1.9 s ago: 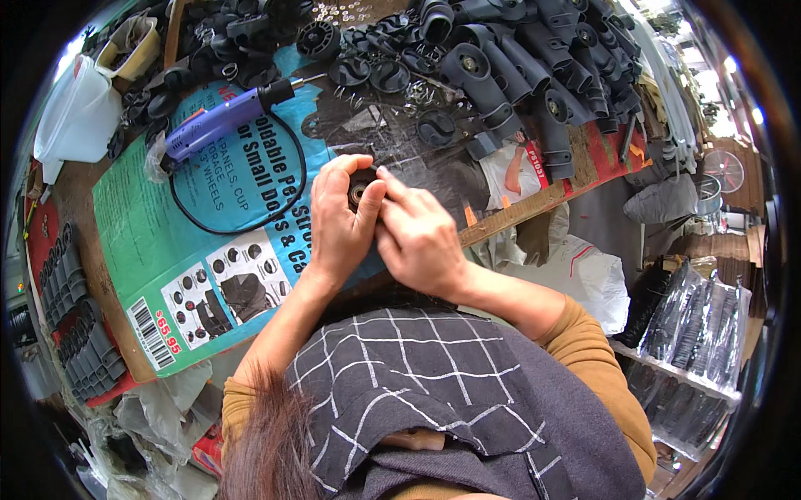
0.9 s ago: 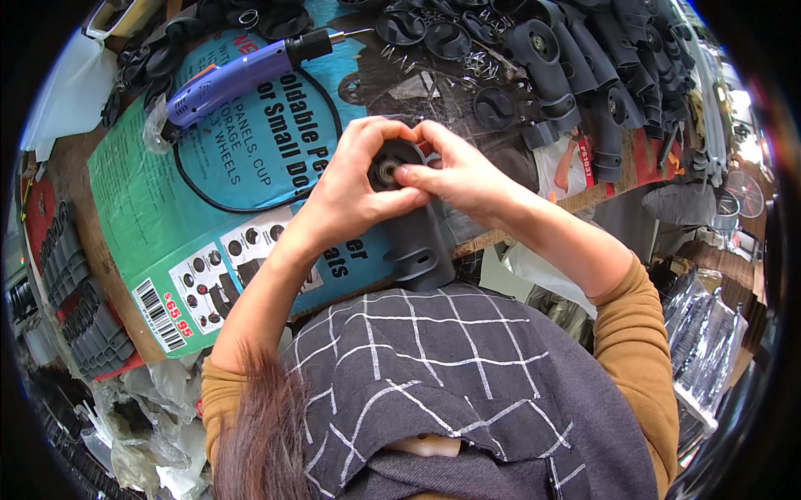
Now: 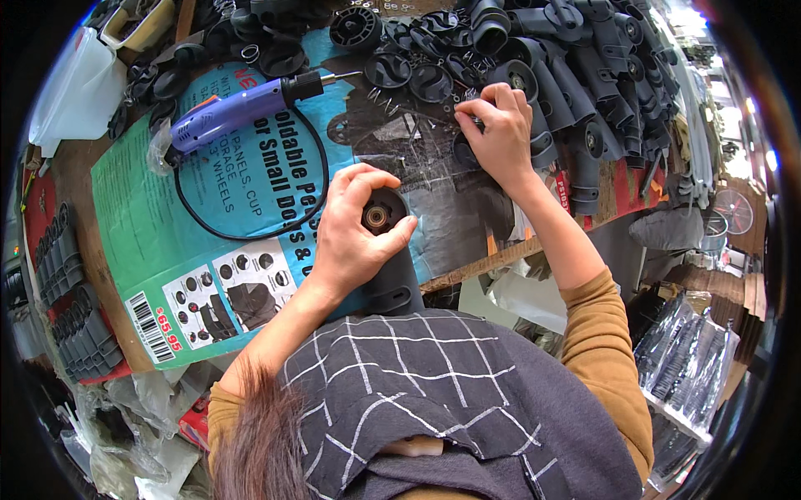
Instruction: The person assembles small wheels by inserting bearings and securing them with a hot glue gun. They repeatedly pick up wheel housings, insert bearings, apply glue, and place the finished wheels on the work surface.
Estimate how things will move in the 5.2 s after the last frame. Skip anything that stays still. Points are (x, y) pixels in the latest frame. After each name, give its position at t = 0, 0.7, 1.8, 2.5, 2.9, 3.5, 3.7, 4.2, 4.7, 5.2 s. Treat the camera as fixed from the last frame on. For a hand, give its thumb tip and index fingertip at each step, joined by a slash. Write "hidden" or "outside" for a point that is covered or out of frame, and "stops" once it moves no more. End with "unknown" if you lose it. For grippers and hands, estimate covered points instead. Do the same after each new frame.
purple electric screwdriver: (238, 109) (238, 109) (238, 109) (225, 109) (483, 96) (570, 209) (569, 228) (524, 280) (480, 331) (468, 307)
small metal screw: hidden hidden (414, 197) (411, 199) (411, 198) (411, 198) (412, 200) (399, 209) hidden hidden
left hand: (408, 223)/(391, 184) (406, 216)/(384, 172) (418, 213)/(400, 193) (413, 206)/(402, 202) (414, 203)/(403, 198) (416, 208)/(403, 200) (419, 212)/(404, 201) (411, 215)/(400, 199) (409, 211)/(396, 193) (412, 198)/(401, 167)
right hand: (457, 115)/(460, 112) (393, 205)/(392, 200) (419, 201)/(425, 195) (255, 117)/(228, 81) (437, 122)/(488, 65) (663, 274)/(585, 108) (646, 312)/(580, 126) (585, 389)/(547, 173) (470, 407)/(524, 223) (471, 403)/(498, 207)

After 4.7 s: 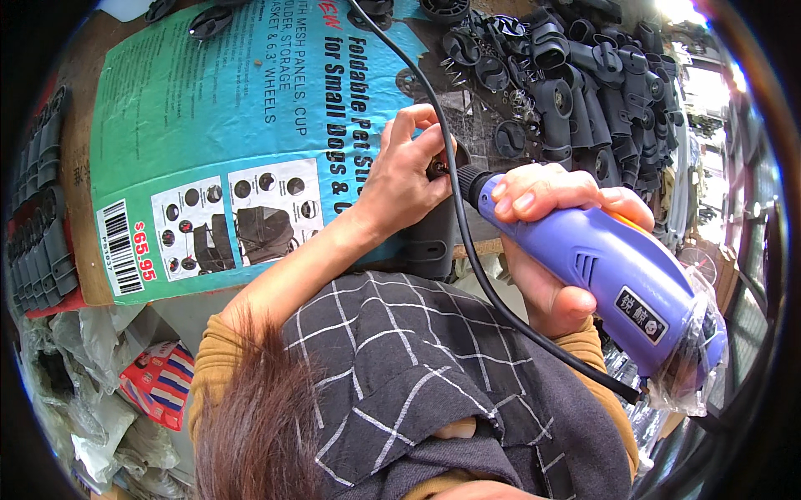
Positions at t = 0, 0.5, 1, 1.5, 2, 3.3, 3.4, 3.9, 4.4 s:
purple electric screwdriver: (588, 256) (587, 231) (594, 190) (614, 11) (286, 16) stops
dark gray plastic housing: (432, 225) (432, 223) (433, 222) (433, 211) (413, 120) hidden hidden hidden hidden
dark gray plastic housing: hidden hidden hidden hidden hidden (97, 212) (266, 193) (411, 181) (419, 181)
left hand: (449, 176)/(446, 154) (455, 165)/(454, 134) (452, 177)/(452, 136) (460, 164)/(449, 132) (388, 58)/(379, 35) (88, 189)/(59, 149) (265, 174)/(247, 99) (422, 185)/(397, 104) (431, 189)/(395, 110)
right hand: (561, 335)/(628, 182) (571, 325)/(620, 165) (615, 288)/(582, 124) outside (393, 50)/(411, 19) (545, 62)/(546, 60) (476, 68)/(479, 61) (445, 136)/(451, 124) (452, 86)/(455, 57)

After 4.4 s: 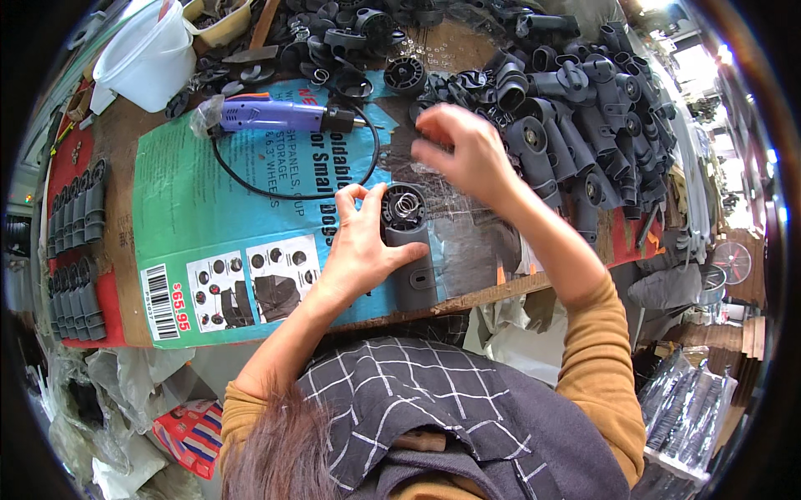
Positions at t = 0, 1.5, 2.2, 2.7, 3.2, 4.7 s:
dark gray plastic housing: (408, 244) (412, 255) (415, 260) (415, 263) (417, 305) (421, 277)
dark gray plastic joint cap: hidden (434, 188) (428, 192) (409, 212) (424, 271) hidden
left hand: (420, 250)/(380, 183) (412, 243)/(381, 186) (410, 245)/(382, 191) (402, 232)/(383, 203) (437, 253)/(403, 249) (430, 245)/(414, 205)
right hand: (420, 153)/(418, 126) (445, 209)/(449, 177) (438, 208)/(429, 176) (422, 227)/(411, 202) (431, 284)/(439, 252) (423, 224)/(419, 223)

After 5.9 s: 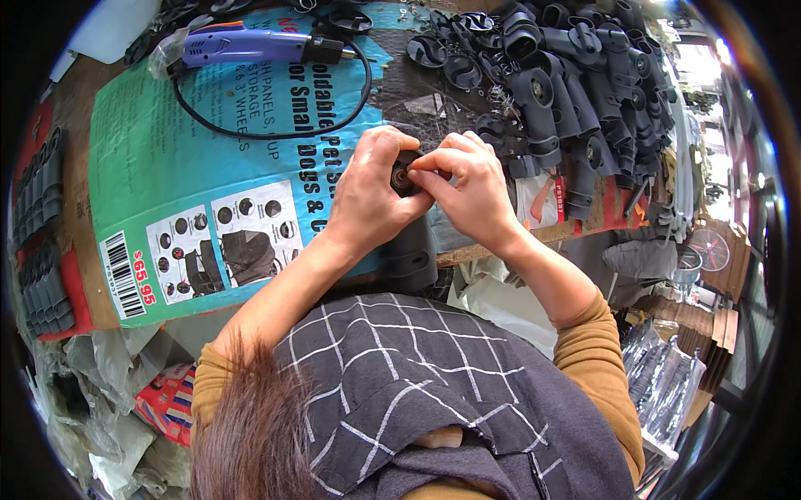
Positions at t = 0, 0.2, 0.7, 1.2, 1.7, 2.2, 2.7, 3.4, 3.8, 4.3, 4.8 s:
purple electric screwdriver: (250, 47) (250, 47) (250, 47) (238, 42) (590, 93) (611, 167) (613, 177) (579, 199) (555, 216) (523, 175) (551, 176)
left hand: (427, 187)/(413, 145) (436, 188)/(412, 146) (429, 181)/(420, 159) (430, 183)/(423, 176) (428, 184)/(421, 175) (427, 185)/(419, 174) (427, 184)/(421, 175) (424, 184)/(414, 167) (424, 181)/(417, 148) (422, 177)/(415, 145) (426, 175)/(415, 140)
right hand: (420, 173)/(420, 173) (463, 126)/(469, 126) (431, 176)/(444, 172) (258, 62)/(251, 16) (604, 90)/(612, 54) (653, 189)/(615, 108) (665, 234)/(623, 109) (620, 282)/(580, 107) (573, 323)/(556, 127) (548, 308)/(508, 107) (545, 221)/(488, 75)

